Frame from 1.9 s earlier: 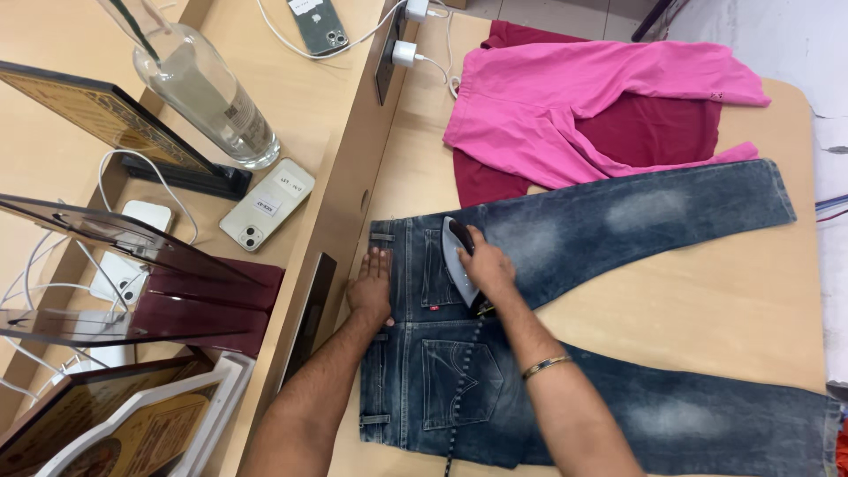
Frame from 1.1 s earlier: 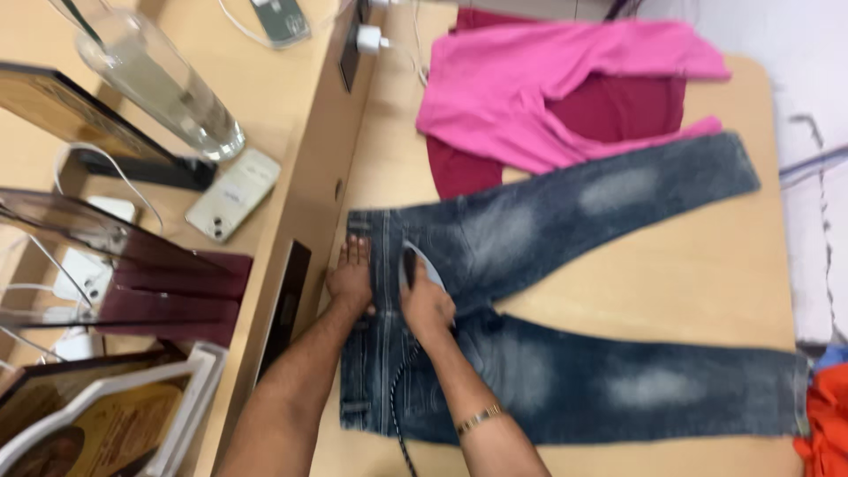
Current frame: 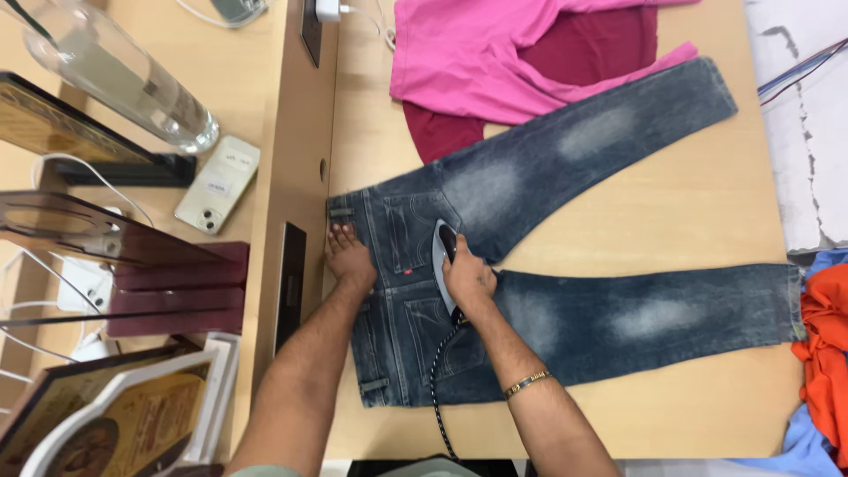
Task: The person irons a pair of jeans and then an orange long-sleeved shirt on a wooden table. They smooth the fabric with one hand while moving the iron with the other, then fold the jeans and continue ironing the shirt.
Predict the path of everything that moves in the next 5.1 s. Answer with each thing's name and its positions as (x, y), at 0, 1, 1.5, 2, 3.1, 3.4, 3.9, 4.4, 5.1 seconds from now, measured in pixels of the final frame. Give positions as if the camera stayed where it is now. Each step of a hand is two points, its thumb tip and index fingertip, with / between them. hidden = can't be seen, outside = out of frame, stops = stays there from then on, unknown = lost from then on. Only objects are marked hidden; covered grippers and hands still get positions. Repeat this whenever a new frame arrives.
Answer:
grey and black clothes iron: (447, 265) (457, 202) (497, 174) (443, 187) (485, 157) (515, 154) (514, 154) (522, 167) (563, 178)
left hand: (371, 287)/(342, 229) (421, 216)/(400, 191) (423, 217)/(400, 193) (423, 220)/(401, 195) (421, 216)/(401, 190) (421, 216)/(400, 189) (420, 217)/(397, 193) (423, 230)/(400, 206) (449, 209)/(428, 185)
right hand: (445, 260)/(463, 233) (452, 204)/(447, 172) (497, 163)/(495, 144) (435, 183)/(424, 162) (480, 157)/(470, 136) (513, 148)/(504, 128) (513, 150)/(508, 129) (516, 159)/(514, 135) (561, 169)/(558, 148)

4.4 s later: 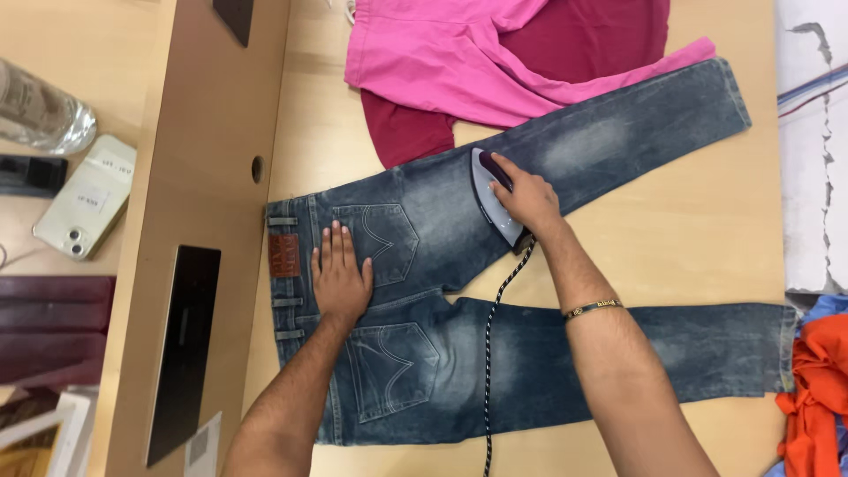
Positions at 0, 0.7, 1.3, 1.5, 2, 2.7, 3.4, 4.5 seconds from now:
grey and black clothes iron: (497, 196) (552, 208) (561, 154) (575, 152) (549, 142) (555, 135) (623, 122) (713, 126)
left hand: (368, 258)/(343, 227) (404, 233)/(382, 202) (469, 164)/(449, 135) (469, 163)/(449, 133) (467, 166)/(447, 137) (470, 167)/(450, 137) (467, 169)/(448, 138) (587, 148)/(574, 114)
right hand: (491, 186)/(494, 151) (551, 197)/(555, 166) (565, 142)/(564, 112) (574, 139)/(585, 108) (548, 135)/(544, 104) (552, 125)/(551, 98) (625, 109)/(629, 81) (719, 110)/(729, 86)

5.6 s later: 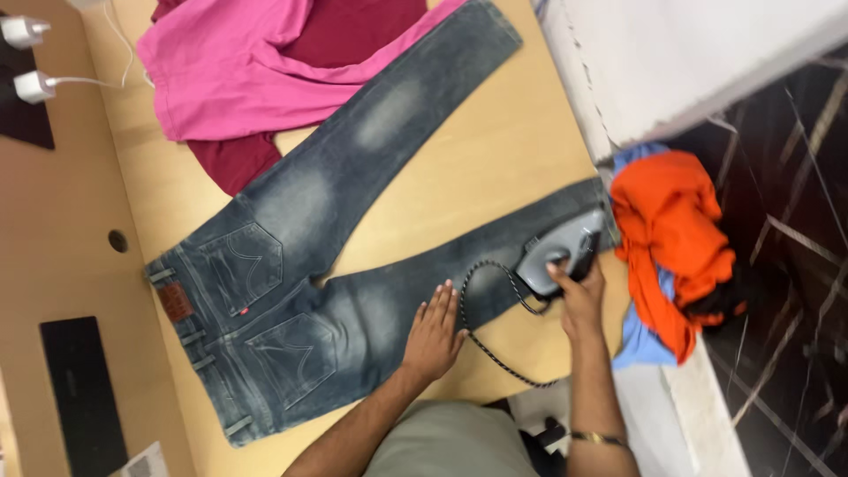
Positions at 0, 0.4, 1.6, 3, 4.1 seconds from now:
grey and black clothes iron: (560, 254) (601, 334) (590, 347) stops
faded blue jeans: (325, 265) (325, 265) (325, 265) (353, 258) (346, 213)
left hand: (465, 328)/(450, 288) (459, 393)/(453, 354) (256, 407)/(200, 404) (237, 359)/(183, 351) (211, 326)/(212, 336)
right hand: (549, 268)/(571, 250) (594, 369)/(614, 349) (523, 326)/(558, 330) (462, 107)/(482, 86) (470, 99)/(480, 90)

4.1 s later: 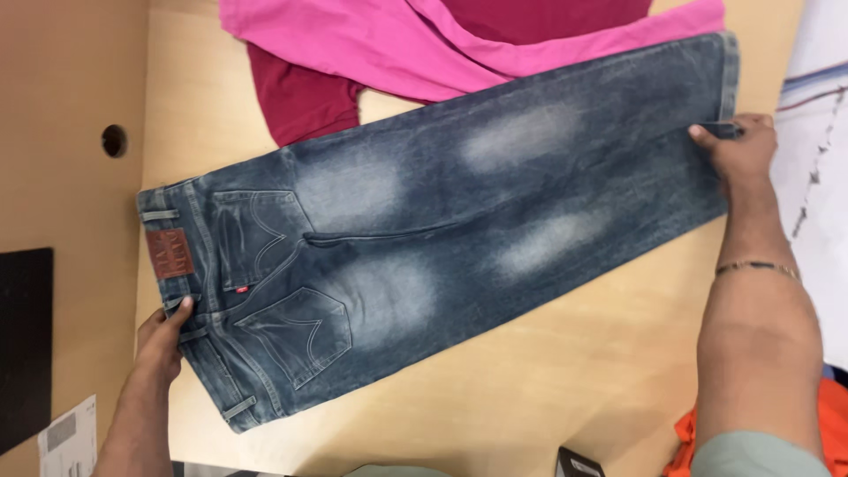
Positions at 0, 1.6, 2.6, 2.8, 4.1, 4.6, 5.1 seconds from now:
faded blue jeans: (417, 232) (456, 79) (488, 156) stops
orange garment: (832, 417) (832, 417) (832, 417) (832, 417) (798, 472) (441, 473) (426, 345)
left hand: (191, 299)/(190, 300) (241, 74)/outside outside outside outside unknown
right hand: (693, 132)/(719, 125) (769, 94)/outside outside outside unknown

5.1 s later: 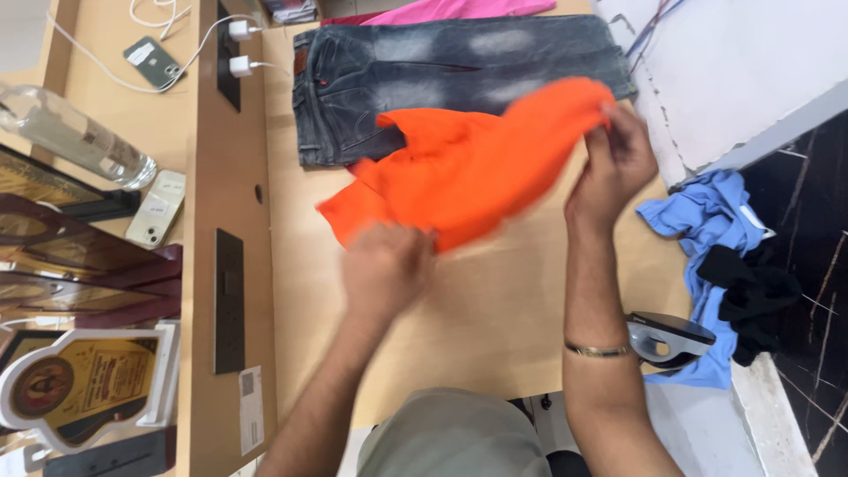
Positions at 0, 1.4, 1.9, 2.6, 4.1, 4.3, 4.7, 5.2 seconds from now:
orange garment: (457, 172) (417, 263) (448, 247) (481, 240) (447, 159) (485, 157) (478, 140) (479, 80)
left hand: (424, 234)/(404, 254) (543, 251)/(532, 209) (549, 237)/(535, 201) (509, 154)/(511, 126) (305, 24)/(290, 57) (352, 99)/(342, 112) (328, 41)/(326, 48) (137, 27)/(166, 27)
right hand: (587, 133)/(603, 120) (529, 258)/(536, 249) (548, 243)/(543, 228) (569, 223)/(581, 207) (656, 186)/(673, 175) (804, 121)/(814, 107) (701, 112)/(720, 97) outside

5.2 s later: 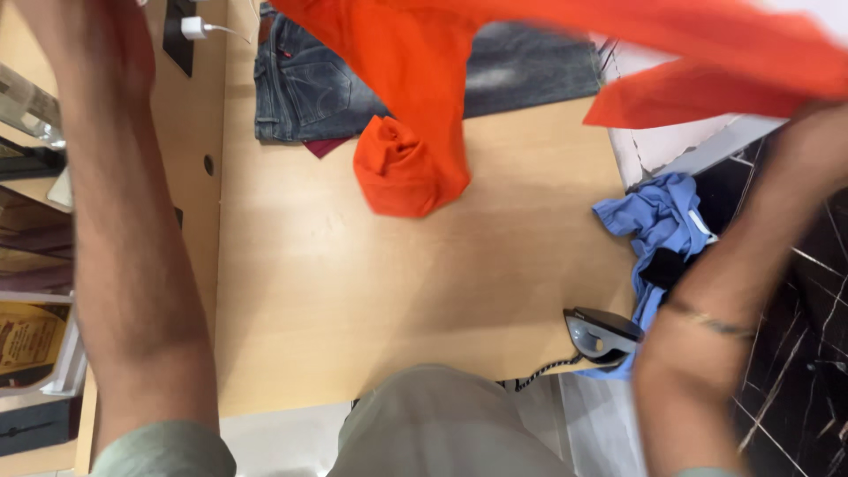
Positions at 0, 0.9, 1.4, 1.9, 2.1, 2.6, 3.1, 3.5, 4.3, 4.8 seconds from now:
grey and black clothes iron: (603, 337) (603, 337) (603, 337) (603, 337) (603, 337) (603, 337) (603, 337) (603, 337) (626, 337) (623, 325)
orange garment: (431, 66) (394, 244) (395, 247) (409, 260) (405, 254) (399, 242) (389, 240) (409, 247) stops
left hand: outside (261, 338)/(264, 330) (368, 323)/(361, 305) (420, 377)/(426, 326) (428, 326)/(436, 295) (429, 293)/(434, 227) (425, 288)/(416, 221) (450, 299)/(457, 236) (485, 319)/(485, 261) (492, 307)/(484, 249)
right hand: (830, 55)/(828, 56) (542, 311)/(536, 289) (543, 252)/(545, 239) (566, 294)/(573, 273) (537, 307)/(557, 294) (550, 250)/(566, 243) (553, 245)/(584, 230) (579, 320)/(607, 312) (603, 348)/(633, 341) (611, 329)/(625, 334)

